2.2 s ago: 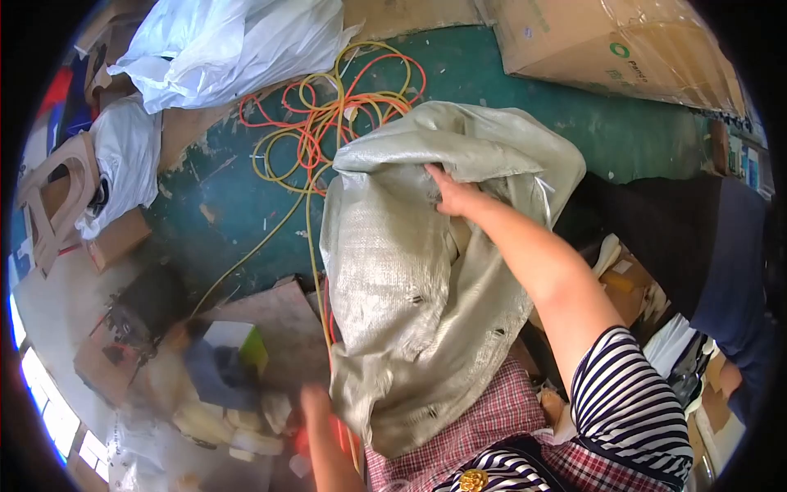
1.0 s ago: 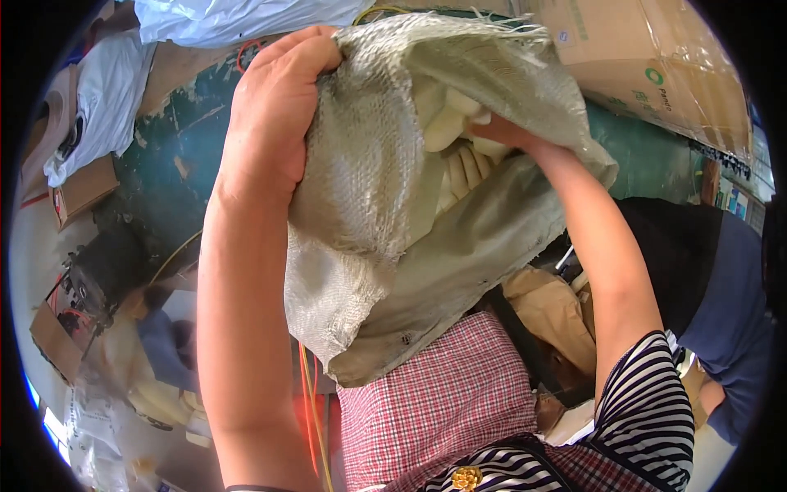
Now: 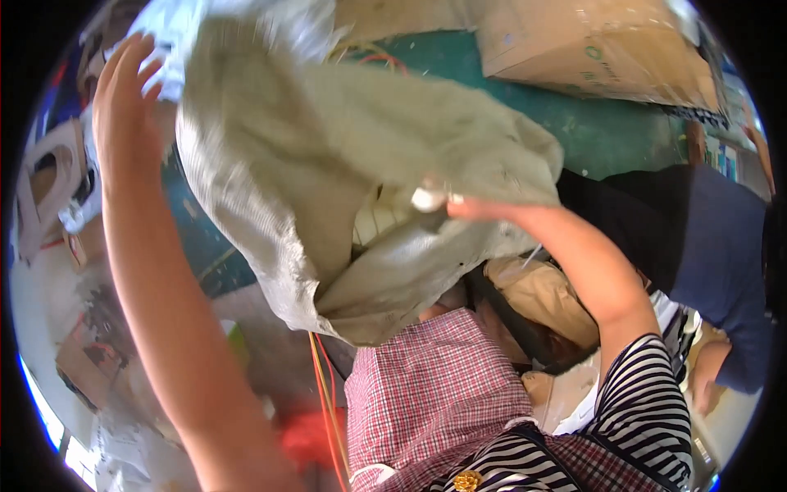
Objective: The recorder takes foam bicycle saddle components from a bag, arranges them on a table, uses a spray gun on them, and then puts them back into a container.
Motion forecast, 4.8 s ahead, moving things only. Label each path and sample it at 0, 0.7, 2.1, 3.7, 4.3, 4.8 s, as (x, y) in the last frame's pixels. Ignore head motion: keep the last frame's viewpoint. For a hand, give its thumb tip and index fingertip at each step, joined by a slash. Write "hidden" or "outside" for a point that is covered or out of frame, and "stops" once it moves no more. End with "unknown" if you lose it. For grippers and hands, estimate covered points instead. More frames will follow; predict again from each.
woven gray-green sack: (363, 184) hidden hidden (413, 180) (432, 240) (432, 240)
small bunch of foam saddles: (427, 199) outside outside hidden hidden hidden
long stack of foam saddles: hidden hidden hidden (411, 217) (404, 194) (423, 186)
left hand: (147, 51)/(160, 36) outside outside (297, 148)/(291, 133) (378, 192)/(373, 191) (357, 193)/(340, 180)
right hand: (440, 212)/(420, 190) outside/(637, 458) outside (382, 171)/(381, 168) (449, 169)/(448, 158) (500, 156)/(511, 133)

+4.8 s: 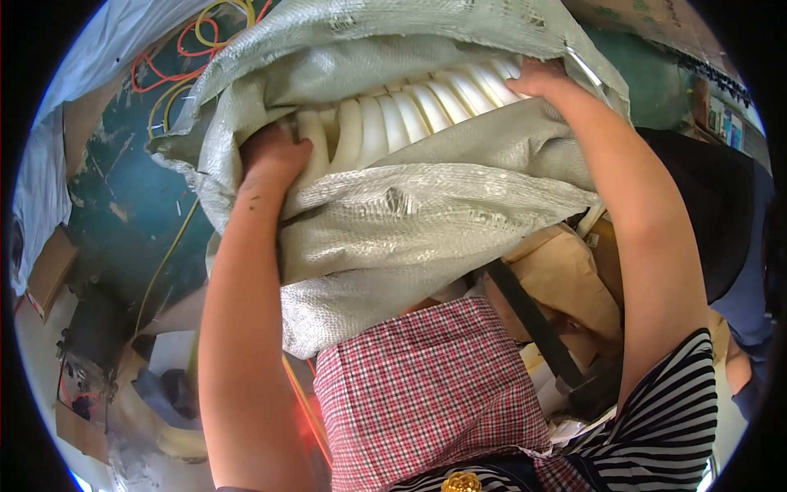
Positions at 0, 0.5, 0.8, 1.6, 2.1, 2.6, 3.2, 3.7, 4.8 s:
long stack of foam saddles: (406, 118) (426, 171) (409, 199) (462, 286) hidden hidden outside outside outside
left hand: (306, 140)/(279, 125) (360, 157)/(320, 131) (361, 196)/(343, 154) (399, 268)/(386, 221) unknown
right hand: (515, 77)/(528, 48) (523, 122)/(526, 99) (524, 139)/(531, 111) (595, 247)/(624, 195) unknown

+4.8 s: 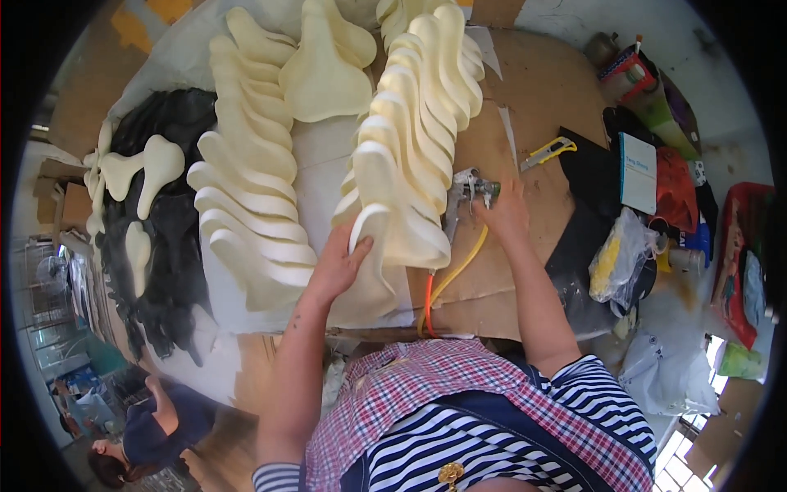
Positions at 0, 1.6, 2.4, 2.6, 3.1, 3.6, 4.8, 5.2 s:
woven gray-green sack: (329, 405) (329, 405) (349, 421) (339, 450) (339, 429) (344, 385) (344, 393) (344, 393)
long stack of foam saddles: (412, 141) (416, 117) stops
stack of foam saddles: hidden hidden hidden hidden (331, 433) (331, 433) (351, 419) (349, 423)
left hand: (371, 240)/(363, 216) (326, 437)/(326, 435) (393, 427)/(386, 417) (366, 476)/(365, 473) (340, 476)/(338, 466) (389, 392)/(395, 390) (381, 375)/(384, 371) (372, 416)/(372, 412)
right hand: (481, 204)/(504, 173) (278, 434)/(275, 429) (302, 417)/(303, 415) (279, 458)/(282, 458) (329, 389)/(331, 382) (313, 387)/(313, 384) (330, 400)/(329, 401) (316, 402)/(315, 404)

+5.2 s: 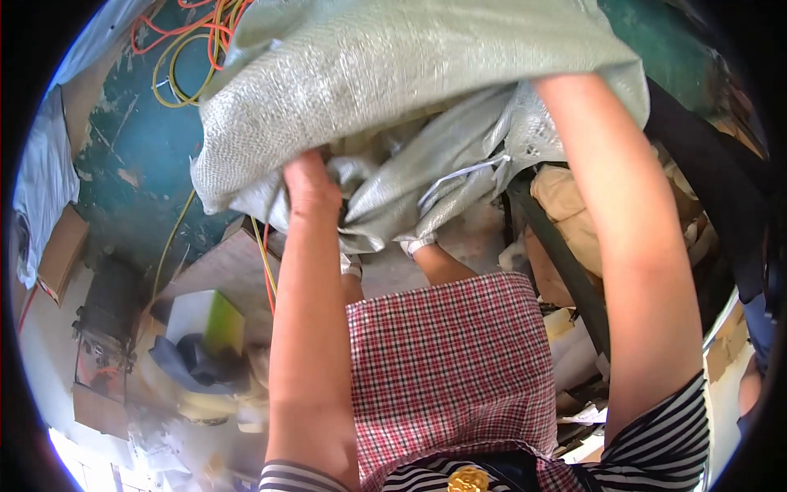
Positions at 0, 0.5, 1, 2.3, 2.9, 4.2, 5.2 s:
stack of foam saddles: (388, 120) (391, 98) hidden outside outside outside outside
left hand: (305, 120)/(306, 110) (344, 97)/(330, 65) (424, 425)/(394, 256) outside outside outside (527, 486)/(530, 485)
right hand: (471, 20)/(469, 4) (431, 29)/(433, 2) unknown

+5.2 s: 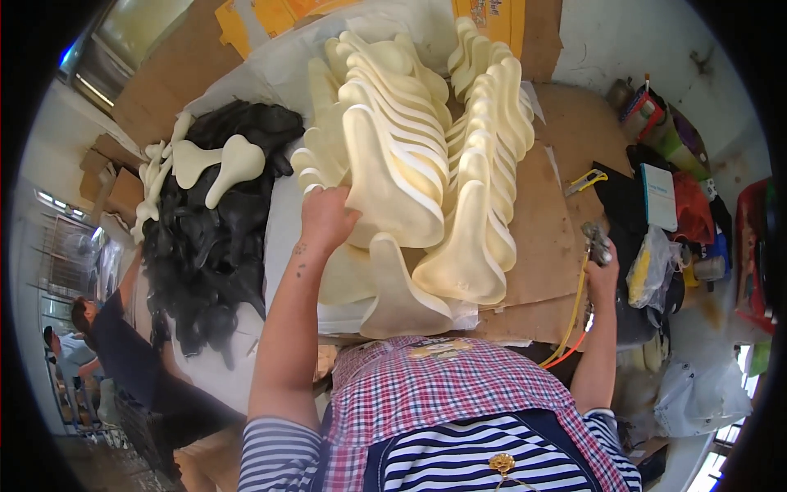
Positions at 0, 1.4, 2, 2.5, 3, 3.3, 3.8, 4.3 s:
metal spray gun with hoses: (596, 244) (500, 436) (520, 425) (550, 398) (507, 390) (479, 451) outside (499, 437)
cream foam saddle: (398, 295) (398, 295) (398, 295) (398, 295) (398, 295) (404, 301) (404, 296) (303, 216)
cream foam saddle: (387, 194) (394, 182) (324, 114) hidden hidden hidden hidden hidden
left hand: (350, 212)/(345, 195) (353, 188)/(346, 181) (292, 135)/(292, 136) (364, 173)/(364, 168) (200, 128)/(207, 119) (387, 314)/(383, 286) (382, 309)/(388, 282) (285, 221)/(297, 208)
right hand: (582, 257)/(595, 239) (499, 445)/(528, 386) (503, 444)/(542, 378) (519, 434)/(574, 366) (491, 417)/(523, 356) (462, 478)/(494, 426) outside/(495, 476) (485, 456)/(530, 407)

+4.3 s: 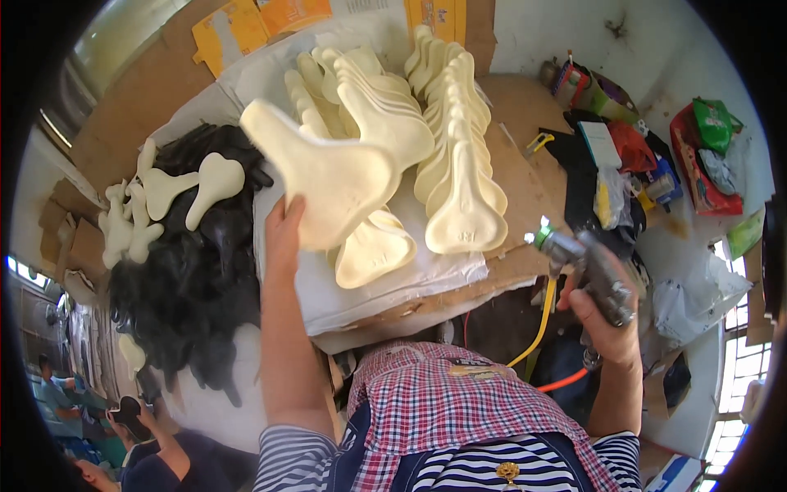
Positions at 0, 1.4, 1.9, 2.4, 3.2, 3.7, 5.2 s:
metal spray gun with hoses: (584, 264) (464, 285) (480, 293) (496, 301) (497, 351) (513, 315) (438, 244)
cream foam saddle: (373, 250) (421, 211) (432, 290) (391, 270) hidden hidden hidden
cream foam saddle: hidden hidden hidden hidden hidden (361, 230) (344, 161)
left hand: (303, 195)/(308, 187) (385, 210)/(383, 201) (410, 252)/(409, 252) (322, 228)/(328, 223) (307, 244)/(299, 245) (334, 247)/(326, 234) (328, 172)/(321, 152)
right hand: (580, 298)/(588, 242) (459, 302)/(460, 271) (453, 292)/(456, 263) (483, 318)/(488, 286) (490, 376)/(497, 336) (507, 341)/(506, 298) (443, 260)/(427, 237)

